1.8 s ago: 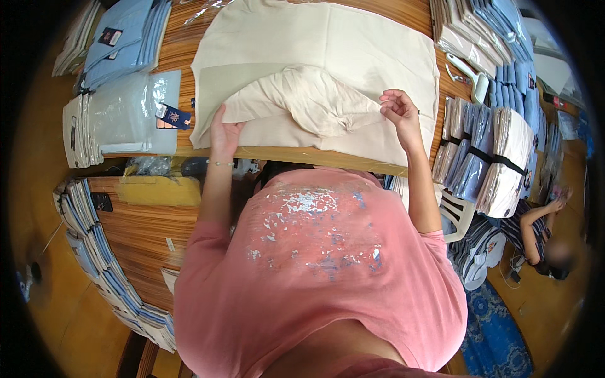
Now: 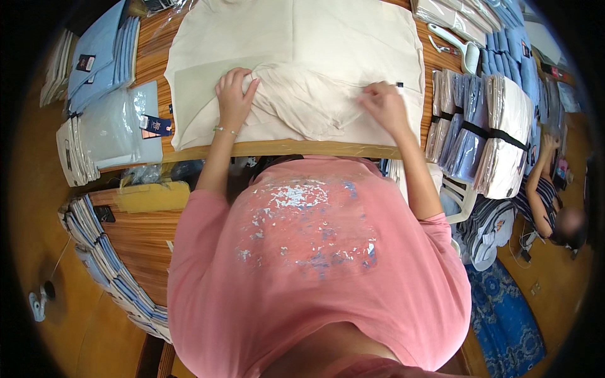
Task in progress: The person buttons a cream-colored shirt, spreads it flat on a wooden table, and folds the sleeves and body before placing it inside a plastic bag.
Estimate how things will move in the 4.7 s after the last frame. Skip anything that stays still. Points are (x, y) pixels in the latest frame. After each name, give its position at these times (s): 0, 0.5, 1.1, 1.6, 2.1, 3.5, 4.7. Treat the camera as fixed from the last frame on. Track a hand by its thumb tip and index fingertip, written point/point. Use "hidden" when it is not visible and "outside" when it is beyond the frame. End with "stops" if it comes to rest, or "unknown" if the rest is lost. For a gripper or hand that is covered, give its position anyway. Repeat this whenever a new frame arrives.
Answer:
cream shirt: (298, 80) (294, 75) (299, 81) (298, 95) (283, 94) (289, 94) (300, 96)
left hand: (256, 81)/(248, 71) (230, 39)/(223, 30) (172, 45)/(172, 39) (205, 136)/(199, 128) (211, 148)/(212, 137) (238, 122)/(233, 120) (278, 122)/(276, 115)
right hand: (366, 97)/(373, 91) (384, 37)/(384, 30) (442, 70)/(442, 65) (415, 136)/(414, 129) (183, 67)/(189, 62) (247, 185)/(245, 177) (412, 136)/(408, 130)

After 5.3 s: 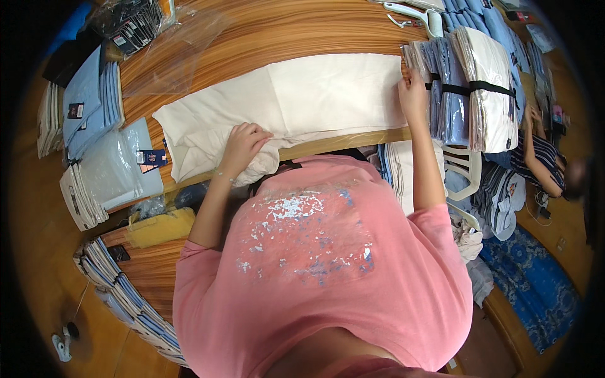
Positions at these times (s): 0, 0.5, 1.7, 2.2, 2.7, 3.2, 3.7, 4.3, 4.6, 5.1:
cream shirt: (284, 104) (279, 106) (259, 119) (265, 116) (258, 115) (267, 113) (268, 110) (283, 107) (271, 113) (263, 113)
left hand: (266, 141)/(268, 137) (264, 142)/(269, 139) (218, 120)/(222, 124) (217, 120)/(216, 127) (208, 131)/(211, 112) (184, 110)/(180, 108) (176, 111)/(171, 111) (325, 114)/(319, 88) (313, 100)/(316, 91) (345, 127)/(328, 99)
right hand: (404, 82)/(403, 73) (393, 71)/(397, 62) (258, 144)/(260, 144) (295, 103)/(306, 88) (333, 85)/(334, 66) (326, 105)/(324, 100) (342, 84)/(344, 83) (384, 89)/(395, 79) (362, 93)/(358, 76) (352, 76)/(343, 66)

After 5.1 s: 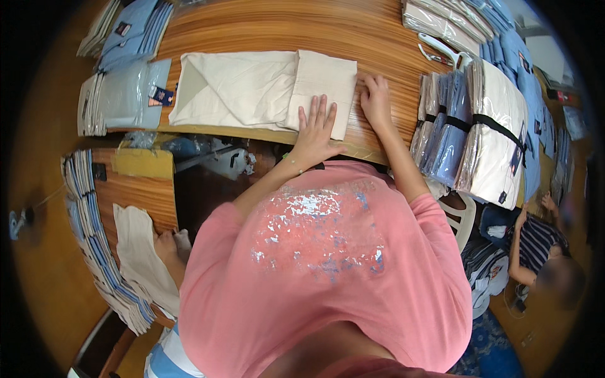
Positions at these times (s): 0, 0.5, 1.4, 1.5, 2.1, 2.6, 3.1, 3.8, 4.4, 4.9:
cream shirt: (267, 91) (259, 96) (277, 97) (276, 98) (279, 95) (279, 94) (278, 94) (277, 91) (311, 70) (303, 90)
navy hang tag: (161, 95) (166, 85) (240, 44) (240, 44) (240, 44) (240, 44) (240, 44) (240, 44) (338, 24) (316, 90)
left hand: (338, 132)/(329, 97) (298, 128)/(308, 118) (229, 92)/(230, 89) (225, 90)/(225, 85) (220, 81)/(225, 84) (225, 80)/(221, 85) (222, 82)/(224, 83) (227, 68)/(225, 70) (236, 88)/(246, 86) (254, 109)/(254, 103)
right hand: (364, 89)/(358, 76) (351, 85)/(347, 80) (291, 56)/(299, 58) (287, 57)/(296, 62) (285, 44)/(283, 41) (280, 45)/(281, 38) (283, 39)/(283, 39) (293, 41)/(294, 36) (338, 116)/(335, 108) (333, 131)/(337, 127)

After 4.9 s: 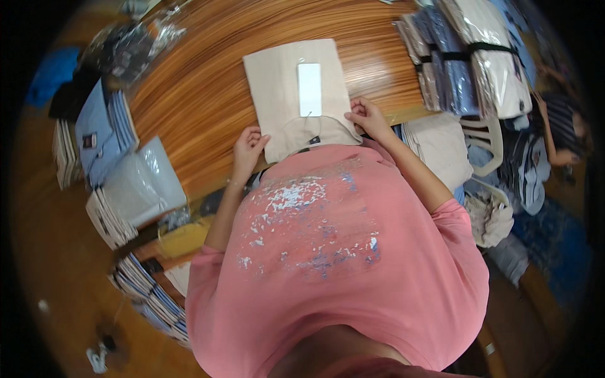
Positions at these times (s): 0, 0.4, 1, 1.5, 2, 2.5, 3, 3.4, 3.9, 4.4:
clear plastic bag: (156, 43) (156, 43) (156, 43) (156, 43) (156, 43) (156, 43) (156, 43) (158, 62) (225, 20) outside
left hand: (266, 138)/(262, 132) (275, 150)/(274, 146) (275, 155)/(269, 145) (311, 120)/(293, 111) (304, 117)/(301, 109) (181, 157)/(169, 158) (176, 78)/(162, 72) (195, 44)/(194, 46) (210, 71)/(183, 71) (270, 63)/(277, 51)
right hand: (347, 116)/(347, 110) (344, 127)/(342, 125) (345, 131)/(346, 116) (342, 137)/(350, 132) (309, 100)/(308, 79) (320, 82)/(319, 53) (250, 124)/(242, 113) (310, 84)/(306, 70) outside outside

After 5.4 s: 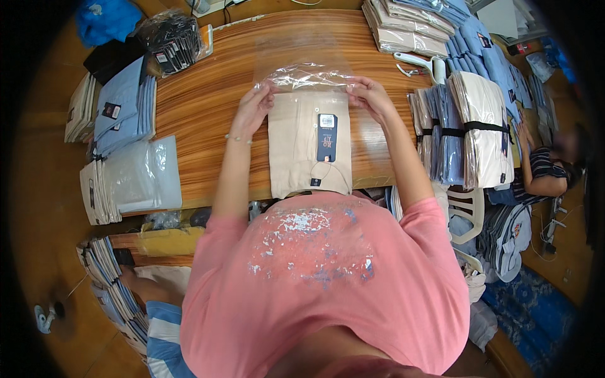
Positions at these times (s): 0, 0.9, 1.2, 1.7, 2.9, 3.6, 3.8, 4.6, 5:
cream shirt: (310, 144) (310, 144) (310, 144) (305, 143) (297, 96) (314, 79) (313, 78) (308, 78) (305, 85)
clear plastic bag: (304, 61) (307, 63) (302, 76) (305, 119) (298, 100) (314, 91) (313, 91) (308, 89) (305, 97)
navy hang tag: (327, 138) (327, 138) (327, 138) (327, 138) (307, 80) hidden hidden hidden hidden
left hand: (264, 85)/(271, 83) (281, 107)/(280, 95) (278, 120)/(275, 109) (276, 165)/(276, 157) (297, 126)/(298, 103) (327, 151)/(328, 145) (318, 142)/(323, 128) (325, 140)/(323, 119) (313, 141)/(317, 125)
right hand: (348, 87)/(346, 81) (345, 103)/(349, 104) (343, 114)/(350, 116) (345, 158)/(350, 160) (329, 128)/(329, 130) (343, 119)/(340, 102) (336, 124)/(328, 115) (326, 111)/(319, 103) (325, 139)/(319, 128)

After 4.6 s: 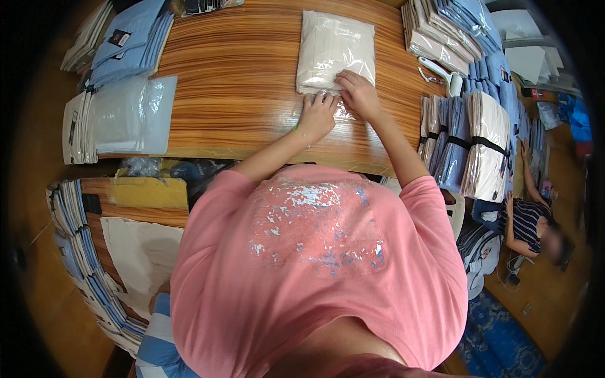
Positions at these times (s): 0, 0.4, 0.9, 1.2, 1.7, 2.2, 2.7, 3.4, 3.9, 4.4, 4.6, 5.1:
clear plastic bag: (336, 62) (334, 68) (333, 71) (332, 74) (331, 73) (332, 77) (332, 78) (333, 69) (334, 58) stops
left hand: (332, 117)/(336, 97) (326, 113)/(332, 100) (342, 105)/(356, 90) unknown
right hand: (343, 90)/(338, 80) (334, 116)/(332, 103) (312, 124)/(311, 121) (315, 155)/(312, 147) (359, 127)/(357, 122) (355, 150)/(356, 145) (374, 116)/(368, 107) (368, 106)/(367, 104) (368, 78)/(364, 78) (367, 78)/(363, 79) (364, 78)/(364, 81) (361, 80)/(364, 72)

